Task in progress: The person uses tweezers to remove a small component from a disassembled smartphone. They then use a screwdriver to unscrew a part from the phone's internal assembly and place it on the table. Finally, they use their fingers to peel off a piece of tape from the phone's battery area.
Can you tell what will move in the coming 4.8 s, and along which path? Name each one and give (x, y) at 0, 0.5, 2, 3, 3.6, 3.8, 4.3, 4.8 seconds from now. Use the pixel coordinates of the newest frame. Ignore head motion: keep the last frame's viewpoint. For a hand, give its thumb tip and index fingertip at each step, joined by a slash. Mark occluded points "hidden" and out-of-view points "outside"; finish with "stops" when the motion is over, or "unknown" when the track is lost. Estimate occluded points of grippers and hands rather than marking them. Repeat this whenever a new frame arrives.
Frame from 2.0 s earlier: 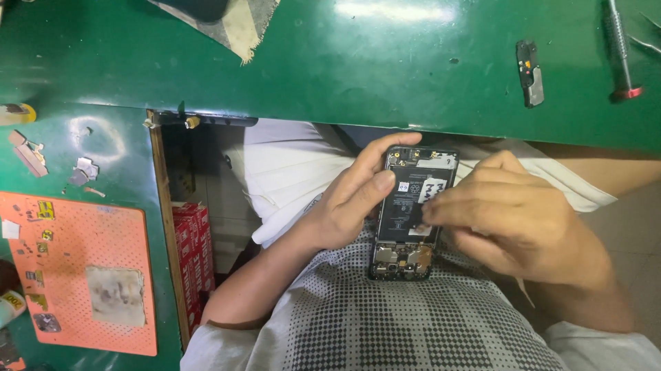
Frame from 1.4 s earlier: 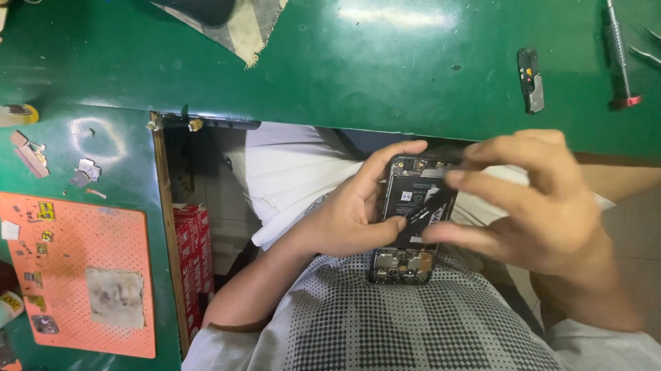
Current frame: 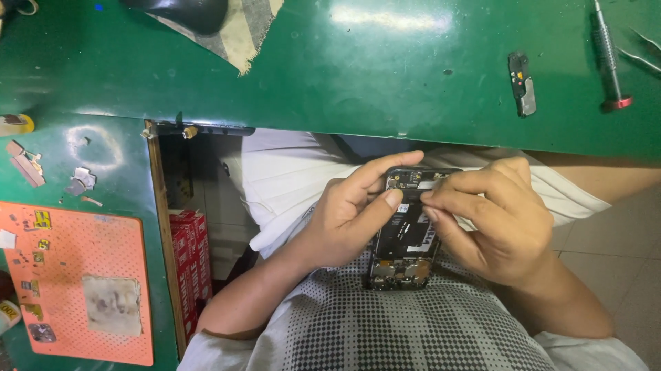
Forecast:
disassembled smartphone: (412, 228) (410, 228) (423, 222) (419, 241) (415, 241) (415, 241) (413, 243) (421, 241)
left hand: (399, 195)/(419, 157) (409, 215)/(421, 159) (406, 199)/(426, 151) (421, 226)/(434, 164) (417, 228)/(431, 168) (417, 228)/(431, 168) (410, 224)/(426, 174) (413, 197)/(431, 176)
right hand: (428, 206)/(430, 198) (422, 205)/(431, 198) (438, 223)/(448, 218) (439, 209)/(438, 200) (435, 208)/(436, 202) (433, 210)/(436, 201) (423, 223)/(427, 206) (452, 234)/(431, 203)

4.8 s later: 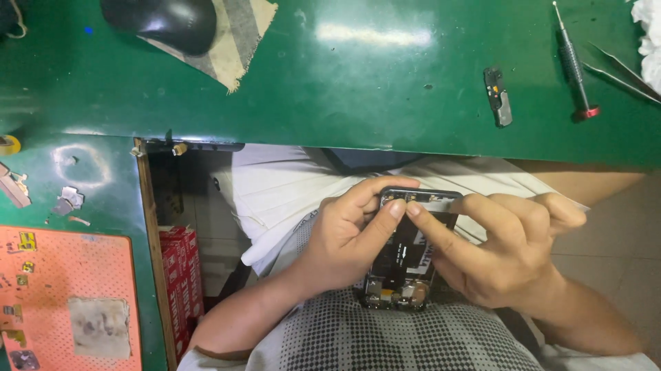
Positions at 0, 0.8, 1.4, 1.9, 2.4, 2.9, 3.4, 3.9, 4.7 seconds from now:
small black speaker module: (498, 97) (495, 111) (483, 162) (480, 182) (483, 183) (485, 188) (488, 187) (488, 188) (518, 183)
right hand: (438, 241)/(417, 211) (504, 120)/(515, 127) (504, 174)/(517, 164) (507, 192)/(515, 173) (508, 196)/(515, 177) (498, 207)/(517, 202) (495, 213)/(563, 177) (497, 213)/(563, 177) (515, 193)/(531, 165)

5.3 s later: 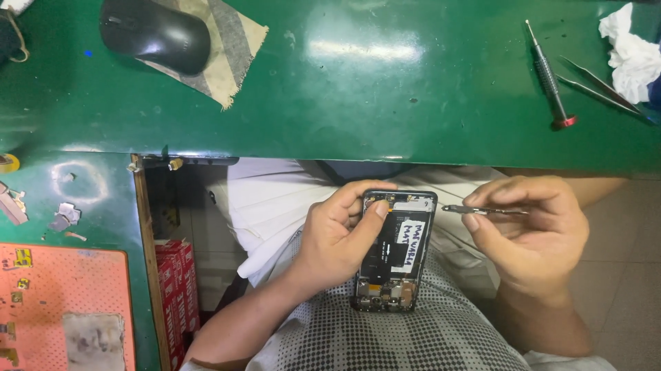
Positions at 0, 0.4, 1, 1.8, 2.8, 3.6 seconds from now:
small black speaker module: (483, 210) (475, 226) (405, 215) (406, 211) (411, 212) (406, 211)
left hand: (384, 207)/(395, 190) (387, 208)/(399, 190) (391, 217)/(406, 191) (390, 225)/(405, 189) (373, 222)/(400, 180) (371, 220)/(398, 185)
right hand: (464, 216)/(499, 202) (461, 234)/(507, 196) (425, 237)/(409, 228) (423, 236)/(418, 226) (441, 229)/(441, 221) (428, 232)/(419, 223)

